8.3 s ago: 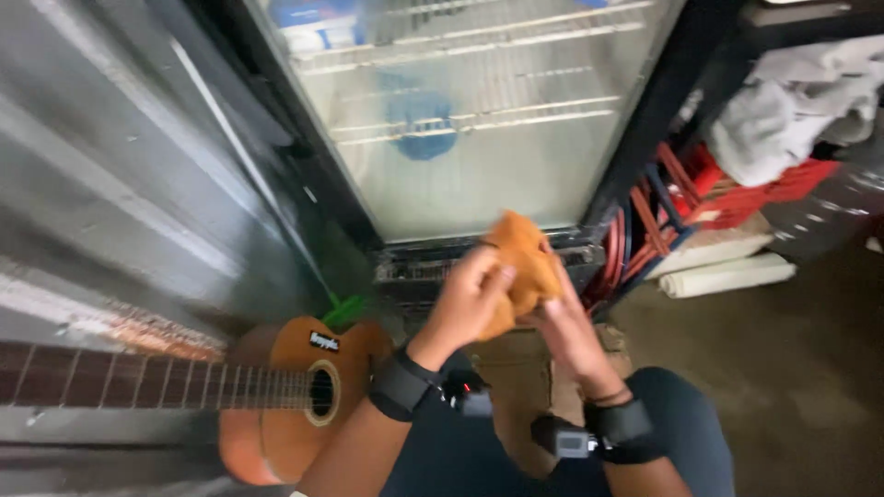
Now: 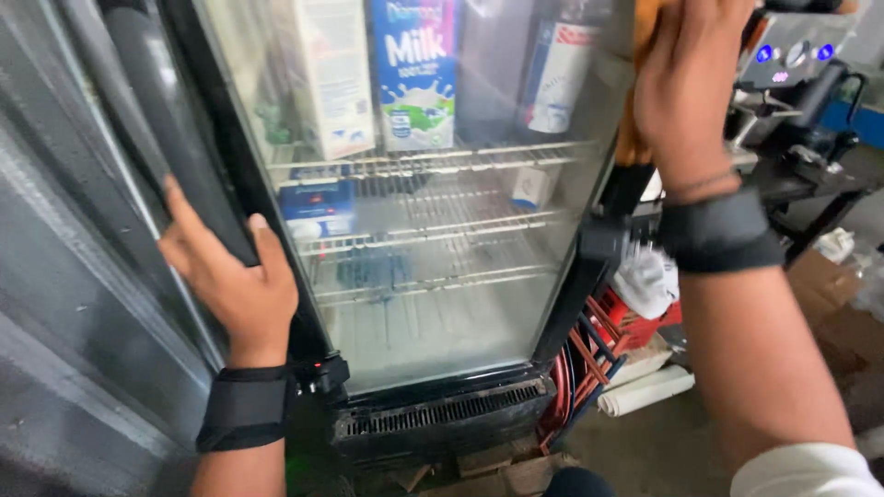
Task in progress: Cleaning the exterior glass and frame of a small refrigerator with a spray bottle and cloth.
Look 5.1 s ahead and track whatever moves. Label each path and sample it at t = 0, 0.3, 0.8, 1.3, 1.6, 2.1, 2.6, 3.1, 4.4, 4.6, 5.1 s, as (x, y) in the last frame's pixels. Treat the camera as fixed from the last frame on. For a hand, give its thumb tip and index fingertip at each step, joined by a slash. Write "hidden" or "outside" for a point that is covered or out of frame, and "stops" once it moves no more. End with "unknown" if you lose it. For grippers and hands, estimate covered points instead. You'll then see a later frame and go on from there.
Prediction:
orange cleaning cloth: (639, 76) (647, 164) (670, 121) outside outside outside outside (232, 130) (611, 225) (716, 11) (749, 96)
left hand: (259, 222)/(171, 191) (258, 231)/(176, 187) (257, 244)/(167, 189) (264, 252)/(168, 188) (259, 252)/(166, 185) (271, 247)/(177, 182) (267, 253)/(181, 191) (270, 245)/(183, 188) (274, 266)/(210, 233) (276, 269)/(201, 249) unknown
right hand: (656, 38)/outside (590, 213)/(610, 160) (579, 163)/(630, 107) unknown

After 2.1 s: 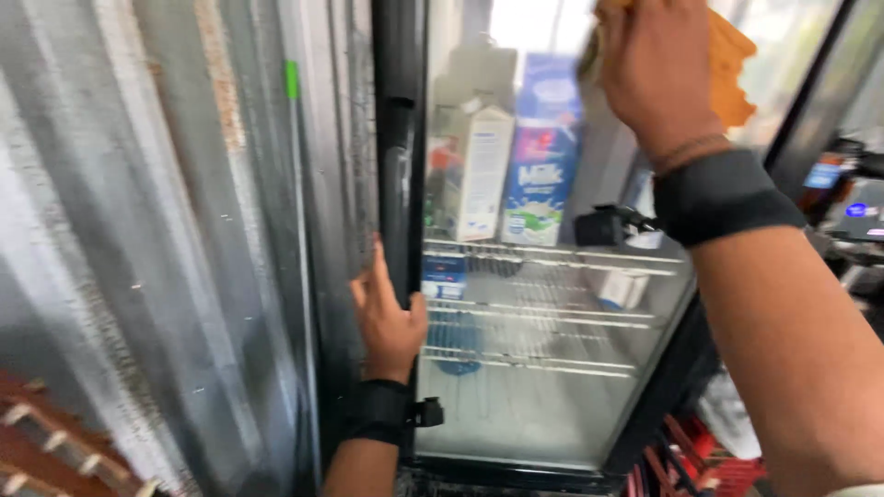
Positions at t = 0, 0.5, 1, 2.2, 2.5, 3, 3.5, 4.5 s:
orange cleaning cloth: (711, 62) (525, 107) (423, 214) (689, 335) (780, 175) (798, 241) (834, 368) outside
left hand: (410, 293)/(372, 239) (405, 298)/(373, 245) (407, 292)/(371, 243) (399, 311)/(367, 277) (399, 314)/(356, 288) unknown
right hand: (614, 17)/(622, 6) (408, 91)/(411, 91) (400, 254)/(375, 216) (670, 354)/(675, 323) (725, 209)/(745, 164) (760, 333)/(758, 269) outside/(862, 346) outside

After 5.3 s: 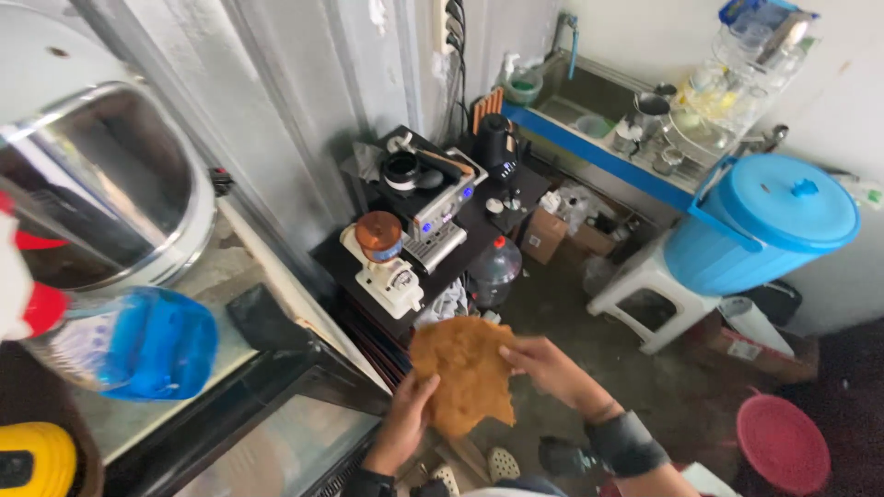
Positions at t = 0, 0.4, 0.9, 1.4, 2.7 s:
orange cleaning cloth: (463, 370) (517, 358) (538, 377) (528, 352) (453, 388)
left hand: (435, 377)/(442, 356) (442, 356)/(452, 363) (486, 355)/(507, 351) (487, 339)/(497, 331) (410, 406)/(409, 386)
right hand: (504, 351)/(491, 352) (542, 317)/(523, 318) (571, 344)/(555, 349) (629, 327)/(566, 326) (506, 353)/(479, 328)

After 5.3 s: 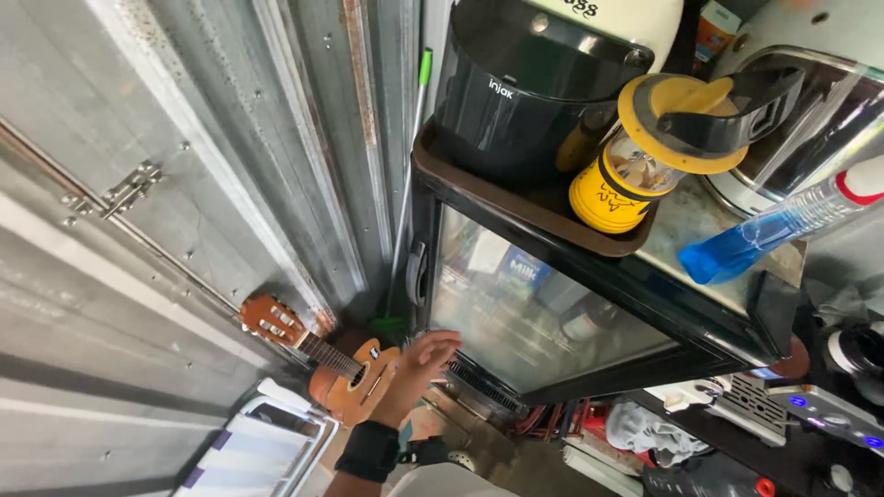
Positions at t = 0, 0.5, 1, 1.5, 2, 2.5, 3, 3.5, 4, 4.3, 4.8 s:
metal slide bolt latch: (127, 191) (127, 191) (127, 191) (127, 191) (127, 191) (127, 180) (106, 177) (100, 178) (88, 186) (74, 187) (55, 199)
left hand: (449, 349)/(460, 340) (418, 347)/(429, 337) (344, 426)/(341, 408) outside outside unknown

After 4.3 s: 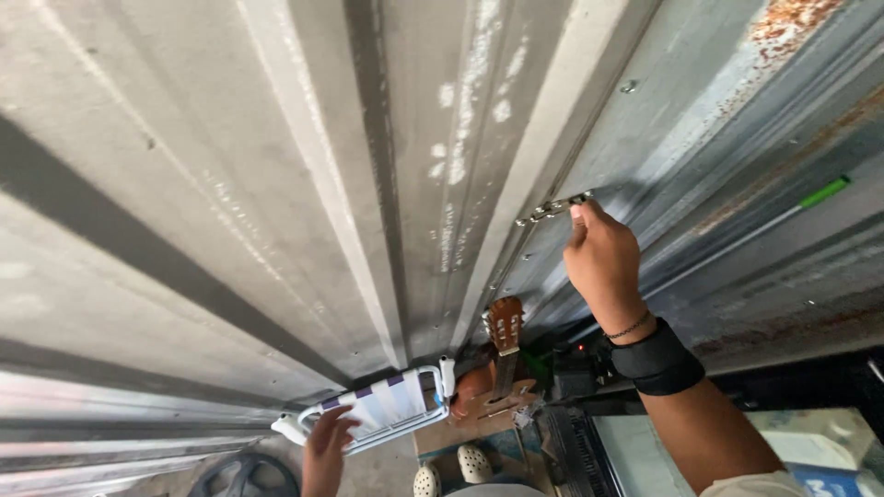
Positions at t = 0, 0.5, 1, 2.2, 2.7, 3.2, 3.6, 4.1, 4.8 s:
metal slide bolt latch: (565, 204) (553, 209) (556, 205) (560, 209) (565, 209) (587, 221) (580, 219) (574, 213) (571, 210)
left hand: (342, 422)/(349, 409) (547, 269)/(572, 263) (557, 226)/(590, 223) (572, 236)/(587, 223) (462, 356)/(483, 340) (366, 400)/(388, 379) (367, 405)/(386, 382) (346, 417)/(363, 393) (324, 426)/(343, 402)
right hand: (576, 211)/(580, 215) (566, 213)/(568, 221) (565, 212)/(573, 225) (573, 220)/(576, 225) (570, 215)/(570, 225) (586, 224)/(587, 237) (575, 225)/(571, 238) (569, 219)/(564, 231) (544, 227)/(558, 221)

